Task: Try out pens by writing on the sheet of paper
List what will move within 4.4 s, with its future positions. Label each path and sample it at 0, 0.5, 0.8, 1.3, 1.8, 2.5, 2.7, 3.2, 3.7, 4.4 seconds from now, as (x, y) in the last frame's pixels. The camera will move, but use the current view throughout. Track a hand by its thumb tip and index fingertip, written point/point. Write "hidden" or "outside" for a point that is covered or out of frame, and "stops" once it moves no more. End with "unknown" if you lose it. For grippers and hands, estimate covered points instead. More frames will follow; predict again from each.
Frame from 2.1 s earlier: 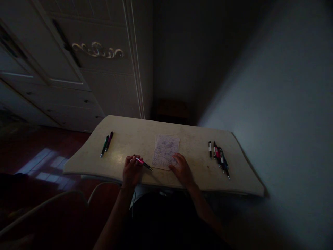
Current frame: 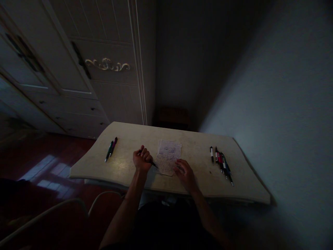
pink pen with black grip: (150, 160) (151, 158) (151, 158) (153, 160) (153, 159) (155, 157) (154, 157) (157, 158) (160, 159) (165, 163)
left hand: (141, 148)/(142, 148) (142, 148)/(141, 151) (142, 148)/(141, 151) (144, 149)/(143, 151) (143, 148)/(144, 150) (145, 146)/(146, 148) (145, 147)/(145, 149) (150, 148)/(150, 149) (154, 145)/(155, 146) (160, 151)/(162, 152)
right hand: (175, 168)/(175, 163) (176, 167)/(175, 164) (176, 167)/(175, 164) (177, 168)/(179, 161) (177, 167)/(178, 161) (177, 168)/(177, 162) (176, 168)/(176, 162) (172, 168)/(170, 165) (167, 167)/(166, 161) (166, 169)/(165, 168)

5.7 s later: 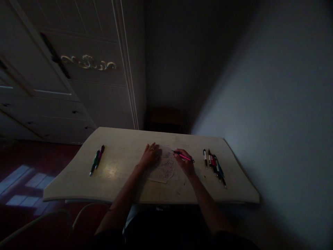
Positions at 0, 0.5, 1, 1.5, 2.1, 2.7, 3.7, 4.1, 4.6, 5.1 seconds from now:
pink pen with black grip: (184, 157) (179, 157) (175, 170) (174, 170) (176, 169) (182, 167) (174, 170) (173, 170) (183, 167) (187, 165)
right hand: (176, 155)/(175, 152) (171, 157)/(171, 158) (167, 170)/(165, 170) (168, 170)/(166, 170) (169, 169)/(168, 170) (175, 167)/(174, 169) (168, 170)/(166, 169) (168, 170)/(165, 169) (177, 167)/(175, 167) (181, 164)/(179, 163)

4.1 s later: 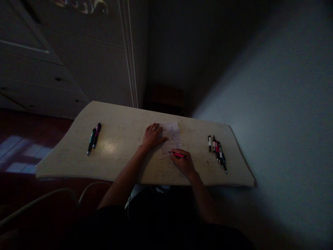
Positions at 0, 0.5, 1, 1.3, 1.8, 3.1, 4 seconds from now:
pink pen with black grip: (178, 154) (187, 151) (193, 150) (193, 152) (194, 153) (173, 143) (196, 140)
scribbled sheet of paper: (169, 140) (169, 140) (169, 140) (170, 140) (165, 122) (181, 130) (172, 129)
left hand: (167, 138)/(163, 129) (167, 138)/(163, 128) (167, 138)/(163, 128) (165, 135)/(164, 130) (150, 125)/(155, 124) unknown
right hand: (172, 153)/(169, 152) (181, 151)/(179, 150) (186, 148)/(184, 148) (186, 149)/(185, 146) (191, 149)/(188, 142) (163, 145)/(169, 128) (189, 135)/(186, 132)

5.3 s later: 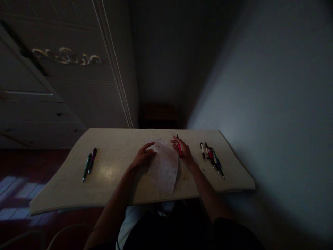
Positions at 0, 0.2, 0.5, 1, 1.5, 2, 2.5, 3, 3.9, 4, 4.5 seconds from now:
pink pen with black grip: (179, 147) (180, 152) (178, 160) (182, 158) (173, 162) (174, 162) (174, 164) (174, 164) (179, 166) stops
left hand: (156, 153)/(154, 143) (158, 154)/(152, 142) (158, 157)/(155, 144) (160, 160)/(161, 156) (159, 160)/(161, 156) (160, 161)/(161, 156) stops
right hand: (173, 145)/(172, 138) (175, 150)/(174, 142) (172, 158)/(169, 152) (175, 157)/(173, 151) (167, 164)/(165, 164) (167, 164)/(166, 165) (168, 165)/(166, 166) (168, 165)/(165, 165) (173, 166)/(173, 170) stops

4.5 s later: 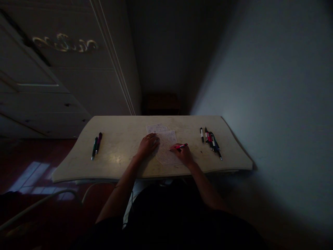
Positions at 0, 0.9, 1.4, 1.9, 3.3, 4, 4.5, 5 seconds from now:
pink pen with black grip: (178, 148) (178, 146) (176, 149) (176, 147) (194, 152) (198, 149) (206, 140) hidden
left hand: (158, 143)/(159, 139) (157, 142)/(159, 139) (157, 142)/(159, 139) (157, 142)/(158, 139) (158, 143)/(158, 139) (153, 140)/(151, 132) (152, 139)/(152, 135) (153, 139)/(153, 137)
right hand: (171, 147)/(170, 150) (172, 147)/(171, 150) (170, 151)/(168, 150) (170, 149)/(169, 150) (191, 152)/(191, 144) (211, 137)/(191, 139) (206, 136)/(206, 133) unknown

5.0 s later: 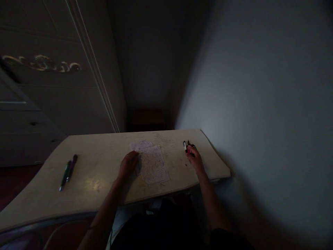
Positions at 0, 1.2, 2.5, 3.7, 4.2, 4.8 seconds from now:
green pen: (66, 176) (66, 176) (146, 156) (142, 156) (136, 158) (138, 163)
left hand: (136, 158)/(137, 155) (56, 195)/(52, 188) (130, 162)/(126, 164) (143, 162)/(136, 154) (140, 162)/(136, 157) (144, 162)/(142, 161)

